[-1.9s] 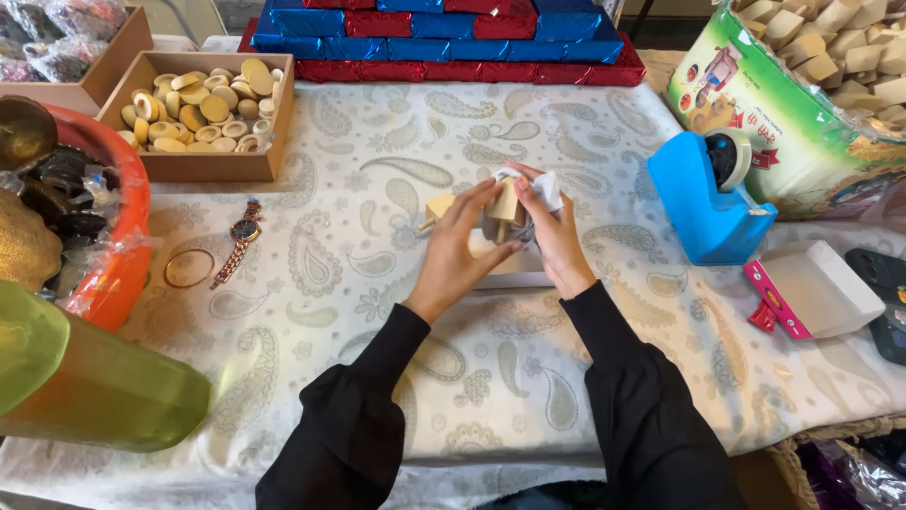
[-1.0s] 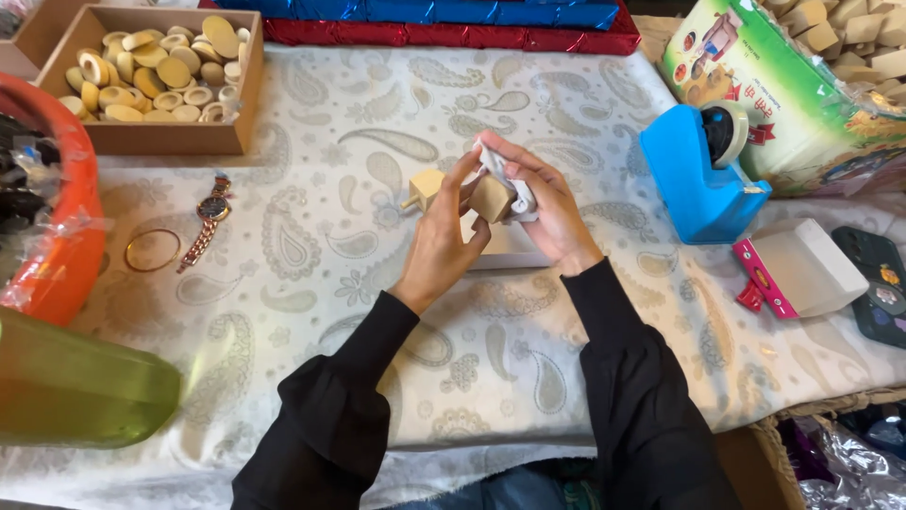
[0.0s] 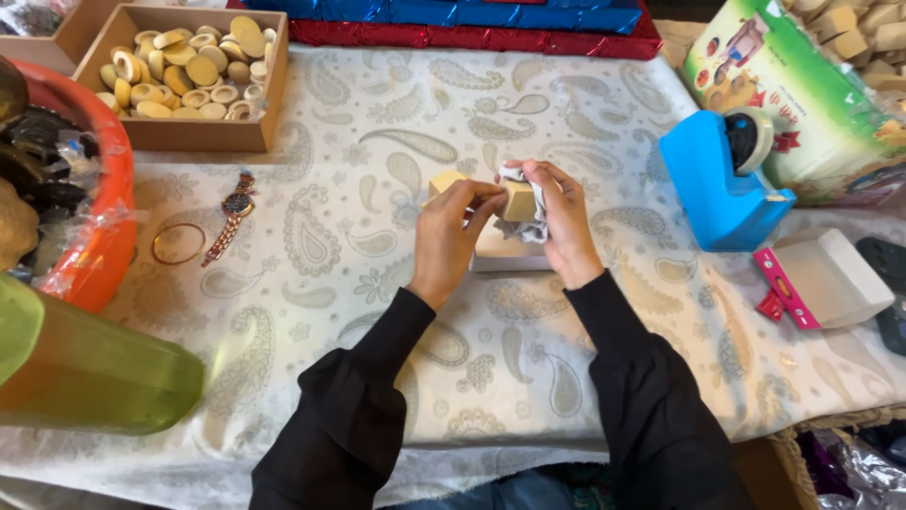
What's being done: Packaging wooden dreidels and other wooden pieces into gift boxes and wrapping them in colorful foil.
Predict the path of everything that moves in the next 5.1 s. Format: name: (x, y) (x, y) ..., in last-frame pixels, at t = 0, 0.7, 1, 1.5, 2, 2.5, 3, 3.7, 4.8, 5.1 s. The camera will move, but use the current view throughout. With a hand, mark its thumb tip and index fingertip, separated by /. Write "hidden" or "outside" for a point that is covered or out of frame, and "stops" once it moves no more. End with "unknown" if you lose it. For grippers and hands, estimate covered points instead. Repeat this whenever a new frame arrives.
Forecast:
wooden dreidel: (517, 201) (498, 191) (529, 200) (517, 196) (537, 210) (545, 194) (539, 211) (508, 191) (544, 202) (514, 187)
white wiping cloth: (531, 207) (518, 194) (552, 182) (541, 188) (561, 185) (589, 180) (555, 187) (527, 205) (567, 175) (562, 183)
left hand: (499, 200)/(494, 192) (473, 177)/(471, 185) (514, 211)/(507, 203) (504, 195)/(487, 207) (523, 213)/(521, 244) (526, 213)/(521, 228) (533, 228)/(513, 235) (505, 199)/(489, 209) (532, 224)/(522, 215) (496, 195)/(492, 188)
right hand: (532, 165)/(511, 170) (522, 167)/(497, 151) (542, 159)/(530, 175) (534, 162)/(516, 164) (535, 172)/(537, 186) (618, 141)/(570, 148) (554, 151)/(546, 174) (531, 163)/(507, 160) (579, 142)/(556, 162) (607, 133)/(540, 143)

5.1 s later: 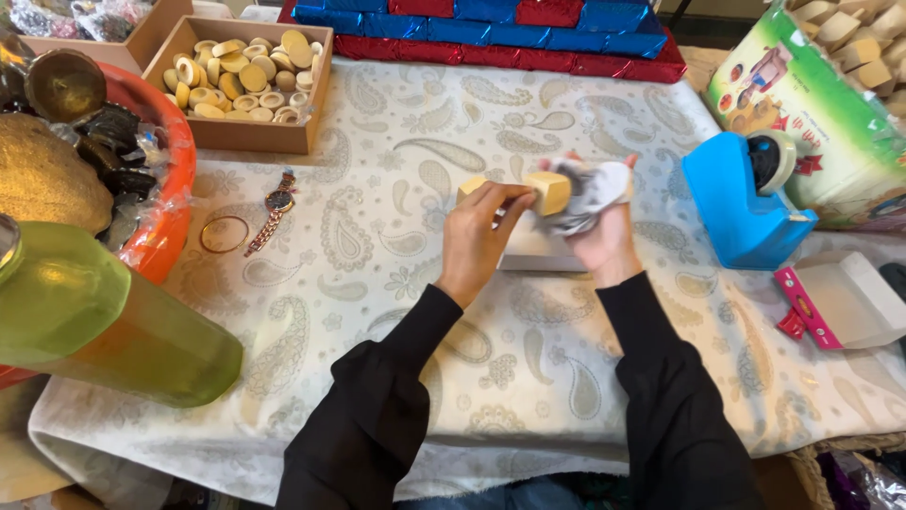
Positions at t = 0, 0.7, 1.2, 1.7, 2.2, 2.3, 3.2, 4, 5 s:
wooden dreidel: (546, 193) (579, 223) (560, 193) (575, 203) (555, 203) (548, 204) (555, 203) (545, 205) (539, 205)
white wiping cloth: (589, 194) (595, 194) (574, 198) (597, 188) (565, 196) (556, 202) (575, 188) (560, 199) (561, 189)
left hand: (529, 199)/(526, 193) (578, 260)/(572, 248) (559, 240)/(556, 230) (547, 222)/(548, 213) (549, 229)/(543, 222) (548, 224)/(540, 219) (552, 239)/(542, 187) (550, 227)/(539, 181) (547, 226)/(527, 175)
right hand: (635, 150)/(570, 156) (619, 161)/(596, 200) (583, 164)/(559, 173) (615, 158)/(596, 170) (584, 172)/(555, 171) (566, 175)/(543, 179) (585, 169)/(571, 154) (563, 183)/(541, 173) (553, 174)/(535, 167)

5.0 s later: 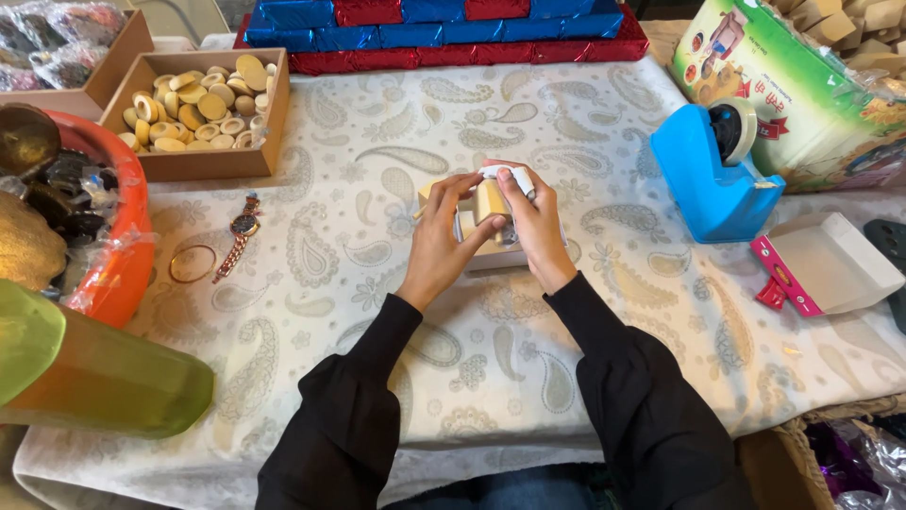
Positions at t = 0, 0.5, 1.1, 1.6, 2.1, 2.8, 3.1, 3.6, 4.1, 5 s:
wooden dreidel: (491, 203) (490, 207) (488, 194) (483, 204) (491, 209) (481, 225) (478, 221) (470, 232) stops
wooden dreidel: (429, 195) (429, 195) (429, 195) (429, 195) (429, 195) (443, 194) (443, 194) (429, 186) (529, 244) (488, 193)
white wiping cloth: (514, 184) (518, 183) (506, 186) (507, 191) (539, 182) (509, 214) (505, 213) (527, 183) (609, 167) (499, 186)
left hand: (503, 223)/(477, 175) (505, 228)/(483, 176) (489, 213)/(470, 170) (489, 221)/(470, 181) (488, 222)/(480, 188) (447, 216)/(431, 185) (442, 216)/(431, 184) (429, 200)/(416, 172) (519, 268)/(526, 242) (489, 221)/(470, 188)
right hand: (503, 170)/(487, 165) (500, 170)/(499, 164) (496, 173)/(487, 152) (495, 179)/(488, 176) (514, 170)/(540, 187) (487, 224)/(508, 217) (481, 222)/(502, 217) (516, 175)/(525, 182) (604, 147)/(606, 139) (483, 193)/(483, 155)

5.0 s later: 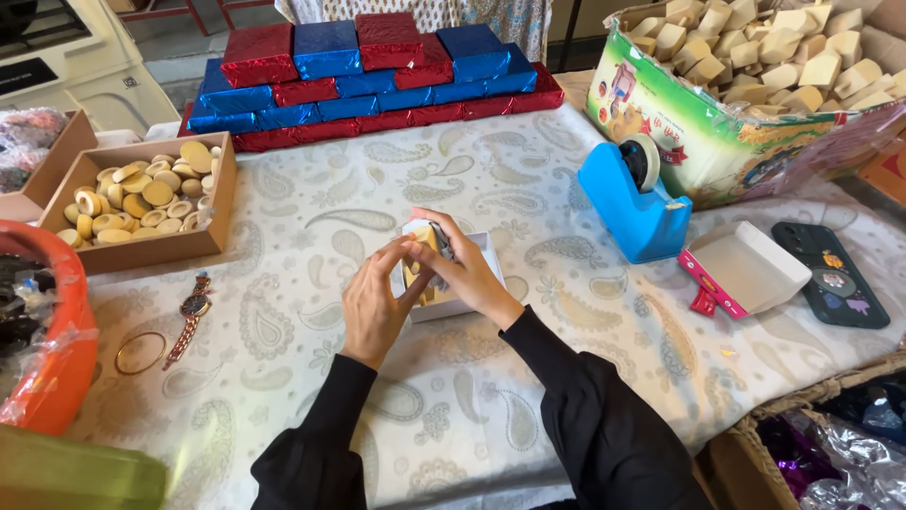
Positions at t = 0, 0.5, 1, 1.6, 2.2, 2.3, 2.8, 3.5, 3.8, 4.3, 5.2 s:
white wiping cloth: (432, 238) (455, 271) (438, 231) (433, 240) (450, 222) (435, 228) (452, 249) (412, 255) (435, 231) (460, 228) (454, 278)
left hand: (428, 272)/(402, 244) (438, 275)/(409, 236) (430, 262)/(400, 230) (398, 243)/(401, 228) (395, 245)/(389, 226) (398, 247)/(391, 230) (414, 255)/(408, 225) (391, 239)/(399, 233) (403, 245)/(407, 226) (431, 260)/(409, 238) (425, 266)/(403, 222)
right hand: (416, 247)/(414, 211) (446, 224)/(432, 224) (439, 222)/(435, 198) (403, 254)/(408, 209) (424, 229)/(448, 188) (413, 249)/(429, 197) (424, 230)/(420, 209) (389, 278)/(397, 219) (416, 238)/(419, 195) (441, 216)/(440, 209) (430, 227)/(425, 199)

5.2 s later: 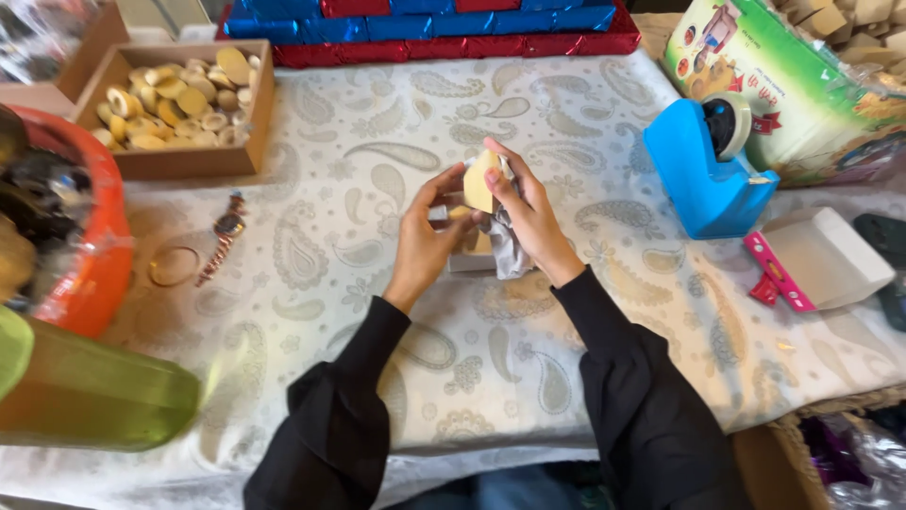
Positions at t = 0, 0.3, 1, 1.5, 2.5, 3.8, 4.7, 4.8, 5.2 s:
wooden dreidel: (481, 183) (490, 184) (475, 197) (479, 195) (452, 183) (470, 181) (463, 171) (465, 168) (467, 190)
white wiping cloth: (507, 234) (522, 253) (487, 182) (512, 218) (478, 194) (510, 207) (494, 217) (500, 213) (503, 172)
left hand: (477, 216)/(459, 164) (488, 217)/(471, 168) (479, 226)/(460, 173) (483, 210)/(462, 165) (435, 186)/(450, 178) (468, 203)/(457, 166) (459, 197)/(450, 161) (462, 203)/(443, 165) (464, 198)/(446, 180)
right hand: (491, 174)/(486, 141) (507, 167)/(495, 156) (457, 213)/(476, 151) (499, 165)/(492, 175) (453, 208)/(455, 161) (492, 174)/(484, 165) (477, 187)/(479, 147) (492, 181)/(485, 157) (489, 180)/(488, 160)

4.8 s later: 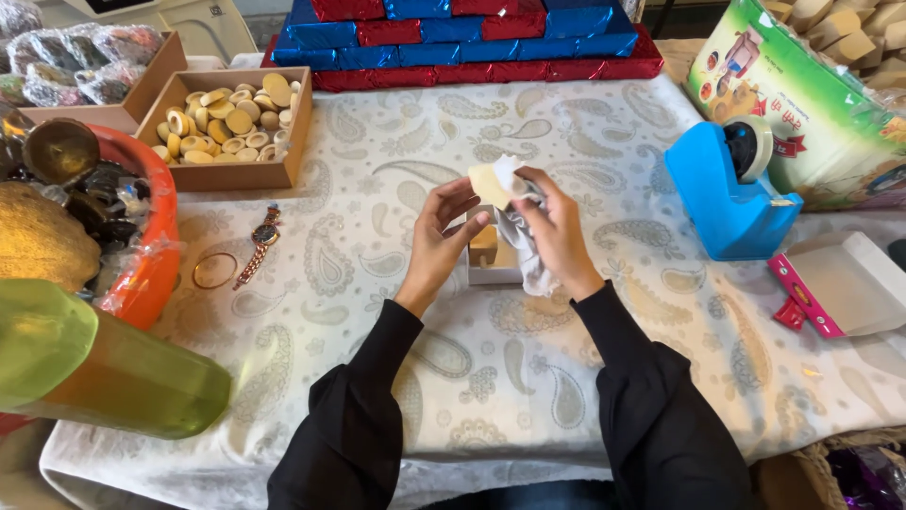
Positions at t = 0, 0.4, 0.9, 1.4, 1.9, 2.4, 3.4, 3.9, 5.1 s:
wooden dreidel: (490, 184) (491, 205) (512, 197) (476, 194) (500, 199) (525, 202) (512, 185) (502, 207) (499, 212)
white wiping cloth: (522, 227) (527, 187) (538, 209) (577, 194) (516, 195) (548, 205) (523, 221) stops
left hand: (486, 217)/(469, 181) (488, 212)/(471, 195) (500, 217)/(488, 203) (477, 196)/(451, 171) (481, 205)/(484, 178) (509, 228)/(499, 187) (501, 232)/(496, 175) (512, 237)/(477, 197) (507, 232)/(490, 184)
right hand: (516, 196)/(509, 173) (512, 196)/(512, 177) (517, 206)/(531, 202) (638, 153)/(575, 152) (487, 213)/(499, 168) (551, 175)/(546, 197) (519, 186)/(514, 161) (519, 185)/(511, 202) (521, 184)/(502, 188)

